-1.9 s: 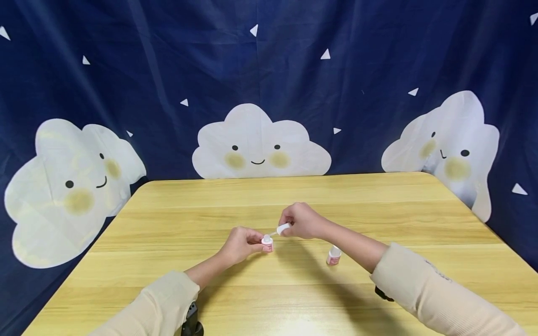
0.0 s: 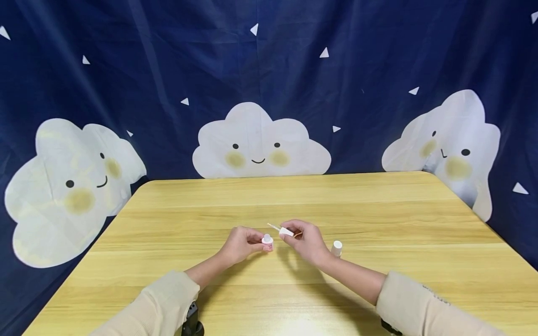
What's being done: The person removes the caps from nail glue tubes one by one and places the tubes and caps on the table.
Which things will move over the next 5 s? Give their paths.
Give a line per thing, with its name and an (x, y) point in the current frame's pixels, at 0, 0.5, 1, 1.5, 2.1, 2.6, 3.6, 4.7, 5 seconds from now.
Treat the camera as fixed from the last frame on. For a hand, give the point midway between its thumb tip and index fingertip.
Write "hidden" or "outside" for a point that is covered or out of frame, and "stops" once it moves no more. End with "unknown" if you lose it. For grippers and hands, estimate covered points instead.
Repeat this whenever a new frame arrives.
white glue cap with brush: (286, 233) (288, 236) (289, 238) (290, 240) (290, 241) stops
left hand: (268, 247) (269, 247) (268, 248) (269, 248) (268, 248) (268, 249) (268, 245) (267, 218) (274, 217)
right hand: (279, 233) (283, 237) (286, 240) (286, 244) (287, 245) (288, 246) (294, 245) (310, 214) (318, 217)

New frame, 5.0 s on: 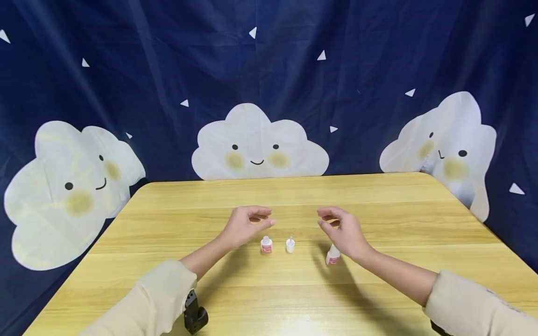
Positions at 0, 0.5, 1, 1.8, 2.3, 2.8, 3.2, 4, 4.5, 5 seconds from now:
left hand: (273, 218) (289, 221) (311, 239) (328, 258) (331, 258) (336, 259) stops
right hand: (317, 218) (327, 228) (332, 238) (333, 243) (334, 248) stops

